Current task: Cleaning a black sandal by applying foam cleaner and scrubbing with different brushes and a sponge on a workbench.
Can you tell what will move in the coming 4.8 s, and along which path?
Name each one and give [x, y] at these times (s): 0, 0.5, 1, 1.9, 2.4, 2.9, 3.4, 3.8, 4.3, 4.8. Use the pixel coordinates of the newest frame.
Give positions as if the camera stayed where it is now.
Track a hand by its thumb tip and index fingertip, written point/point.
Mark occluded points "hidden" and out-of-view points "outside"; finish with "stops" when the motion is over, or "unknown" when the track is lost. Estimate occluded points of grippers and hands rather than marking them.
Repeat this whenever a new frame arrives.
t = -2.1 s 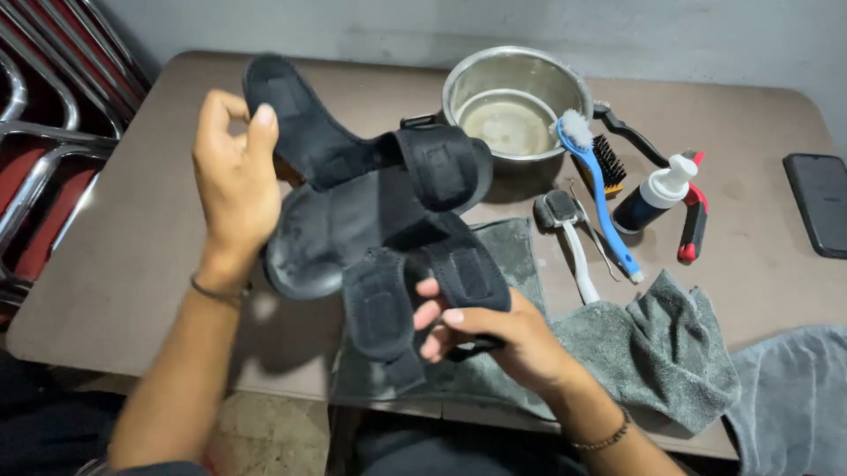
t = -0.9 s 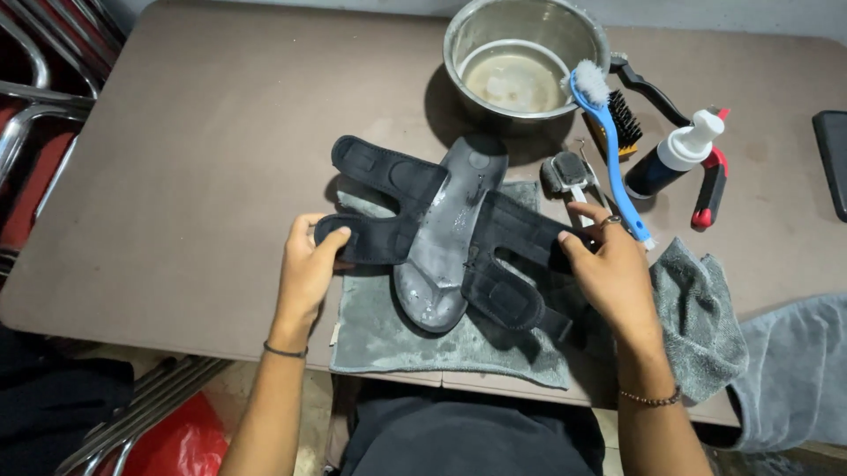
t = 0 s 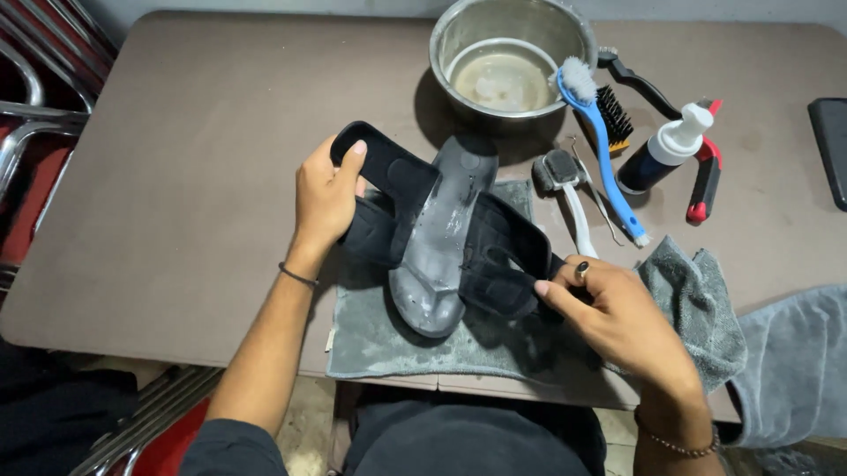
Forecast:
black strapped sandal: [445, 235] [429, 244] [423, 246] stops
gray-green microfiber towel: [692, 311] [692, 311] [692, 311] [692, 311] [692, 311] [692, 311] [692, 311] [653, 336] [706, 323] [706, 323]
left hand: [357, 144]/[366, 162] [315, 180]/[318, 202] [311, 212]/[282, 191] [485, 287]/[462, 201] [475, 229]/[463, 199] [473, 227]/[462, 198] [469, 228]/[460, 199] [468, 228]/[459, 199] [457, 219]/[457, 199] [455, 219]/[454, 192]
right hand: [543, 284]/[556, 310] [550, 250]/[573, 272] [626, 238]/[594, 218] [654, 236]/[660, 217] [479, 306]/[475, 272] [484, 290]/[496, 282] [657, 285]/[671, 264] [665, 303]/[685, 277] [630, 323]/[620, 293] [642, 300]/[634, 276]

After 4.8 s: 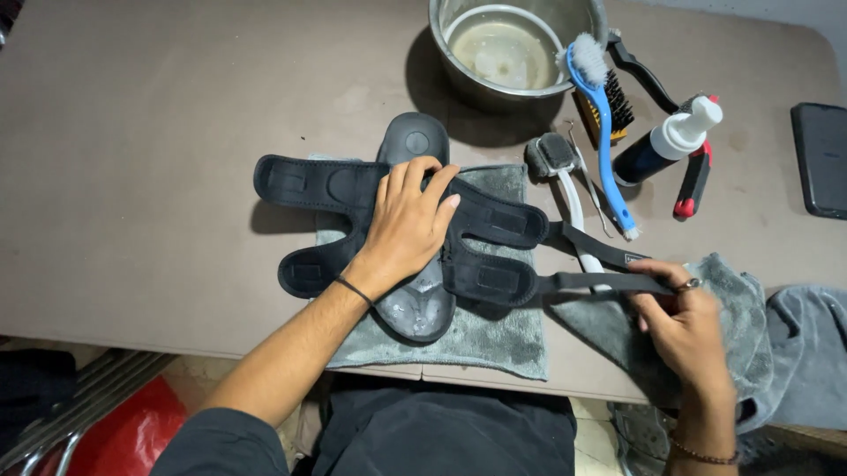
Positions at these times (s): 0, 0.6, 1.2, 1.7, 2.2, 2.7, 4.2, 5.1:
white-handled gray sponge brush: [573, 202] [573, 202] [580, 203] [601, 185] [652, 167] [586, 201] [567, 166] [567, 166]
foam cleaner pump bottle: [663, 144] [663, 144] [663, 144] [663, 144] [663, 144] [663, 144] [514, 213] [553, 213]
left hand: [454, 200]/[454, 171] [468, 213]/[459, 170] [492, 286]/[483, 199] [490, 286]/[481, 200] [498, 263]/[486, 187] [425, 184]/[428, 164] [430, 161]/[421, 163] [429, 163]/[423, 165]
right hand: [634, 293]/[629, 269] [634, 314]/[639, 256] [561, 220]/[580, 221] [579, 205]/[595, 196] [629, 187]/[631, 161] [584, 209]/[592, 199] [493, 231]/[477, 165] [534, 233]/[530, 159]

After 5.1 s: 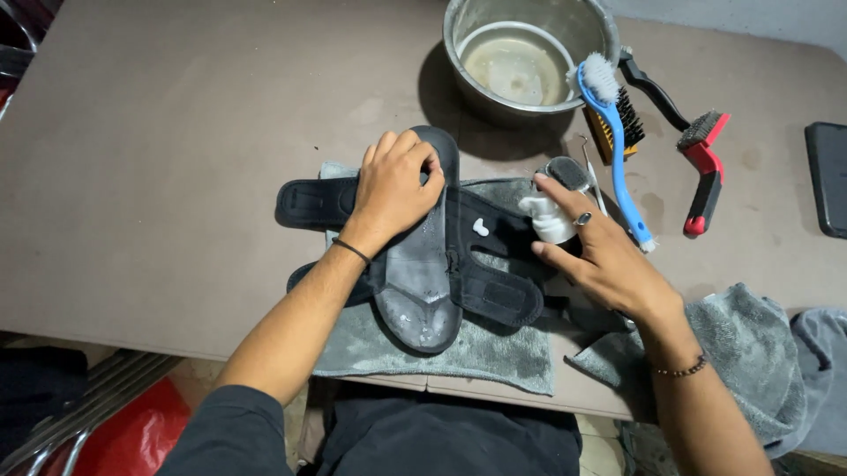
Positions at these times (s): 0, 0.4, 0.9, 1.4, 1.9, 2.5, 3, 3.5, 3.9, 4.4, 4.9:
foam cleaner pump bottle: [556, 227] [559, 248] [558, 243] [549, 238] [531, 238] [551, 248] [517, 286] [557, 319] [537, 311] [560, 319] [527, 290]
right hand: [537, 247]/[534, 174] [539, 266]/[521, 217] [536, 265]/[527, 202] [533, 255]/[526, 203] [506, 253]/[501, 205] [538, 269]/[521, 221] [494, 313]/[472, 260] [537, 329]/[517, 291] [518, 336]/[484, 282] [546, 348]/[509, 306] [509, 315]/[481, 265]

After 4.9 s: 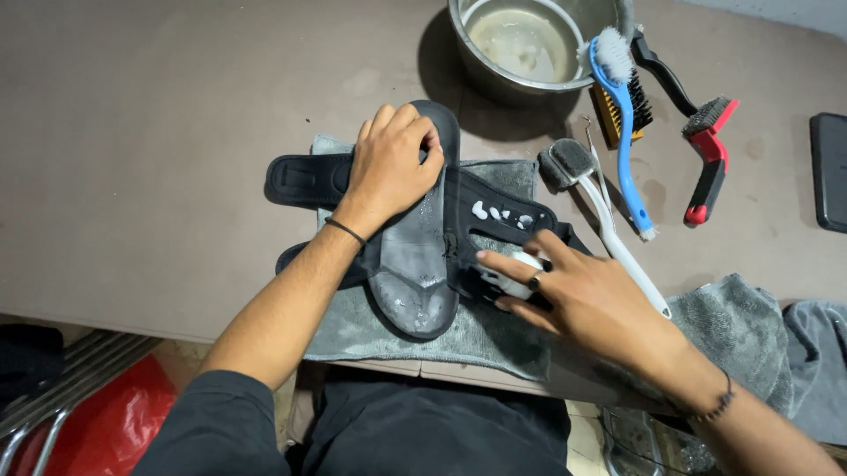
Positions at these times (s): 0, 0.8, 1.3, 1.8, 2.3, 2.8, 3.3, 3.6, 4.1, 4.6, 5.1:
white-handled gray sponge brush: [603, 214] [603, 214] [603, 214] [603, 214] [603, 214] [603, 214] [603, 214] [616, 213] [605, 208] [550, 188] [539, 211]
foam cleaner pump bottle: [527, 276] [495, 230] [503, 217] [502, 182] [683, 153] [728, 148] [710, 144] stops
right hand: [507, 302]/[481, 250] [476, 253]/[457, 210] [487, 240]/[467, 191] [484, 205]/[471, 175] [678, 158]/[738, 72] [715, 138]/[794, 102] [726, 137]/[799, 127] [587, 219]/[612, 228] [581, 220]/[573, 198] [533, 198]/[518, 177] [523, 232]/[511, 216]

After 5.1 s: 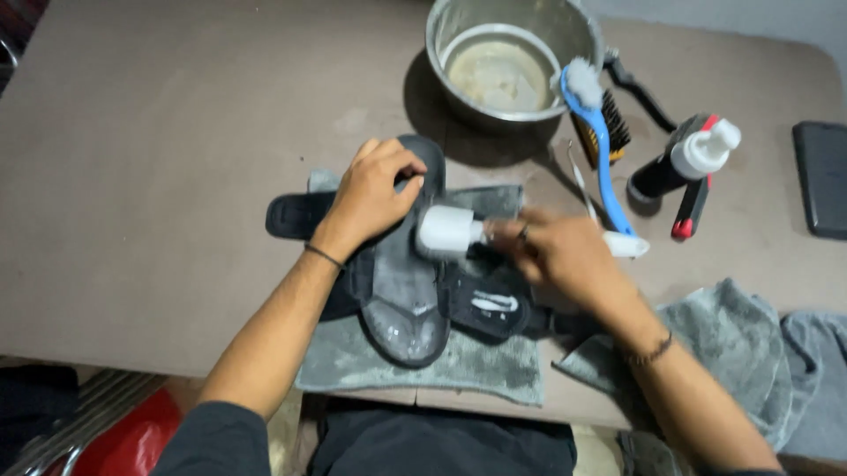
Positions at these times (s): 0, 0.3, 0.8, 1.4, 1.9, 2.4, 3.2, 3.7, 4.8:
white-handled gray sponge brush: [516, 237] [514, 254] [501, 253] [523, 224] [532, 193] [571, 216] [529, 217] [515, 216] [552, 198]
right hand: [509, 256]/[497, 240] [499, 267]/[487, 257] [489, 277]/[488, 266] [504, 236]/[490, 221] [526, 204]/[523, 185] [557, 231]/[541, 212] [526, 218]/[500, 210] [504, 224]/[481, 220] [547, 209]/[534, 178]

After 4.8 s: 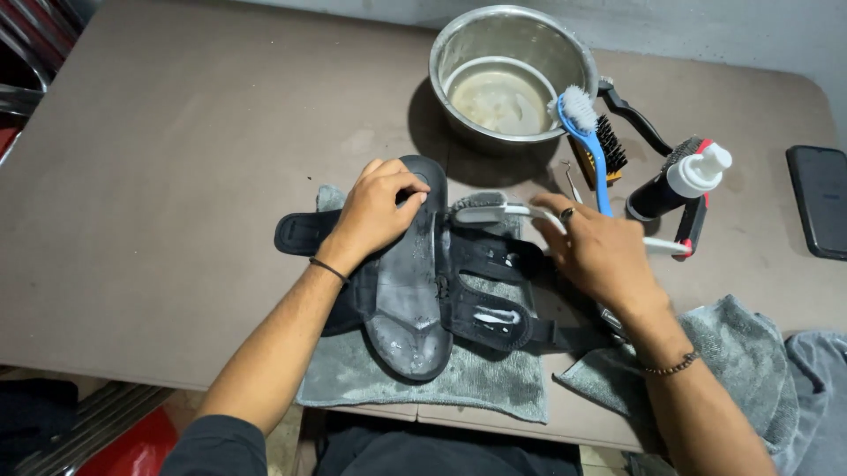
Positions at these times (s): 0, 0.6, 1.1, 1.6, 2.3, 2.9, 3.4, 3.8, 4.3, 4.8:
white-handled gray sponge brush: [551, 217] [511, 224] [532, 230] [501, 241] [507, 290] [501, 330] [484, 330] [474, 324] [468, 309] [460, 296]
left hand: [422, 198]/[424, 193] [422, 197]/[424, 193] [421, 198]/[423, 193] [419, 196]/[424, 193] [416, 191]/[385, 183] [402, 196]/[375, 208] [389, 207]/[364, 196] [388, 206]/[380, 157] [388, 206]/[383, 162] [387, 203]/[382, 164]
right hand: [546, 227]/[532, 198] [524, 245]/[511, 218] [531, 236]/[541, 228] [545, 292]/[527, 247] [553, 346]/[540, 313] [523, 449]/[524, 374] [503, 428]/[494, 379] [501, 417]/[486, 377] [477, 414]/[480, 361] [462, 397]/[468, 338]

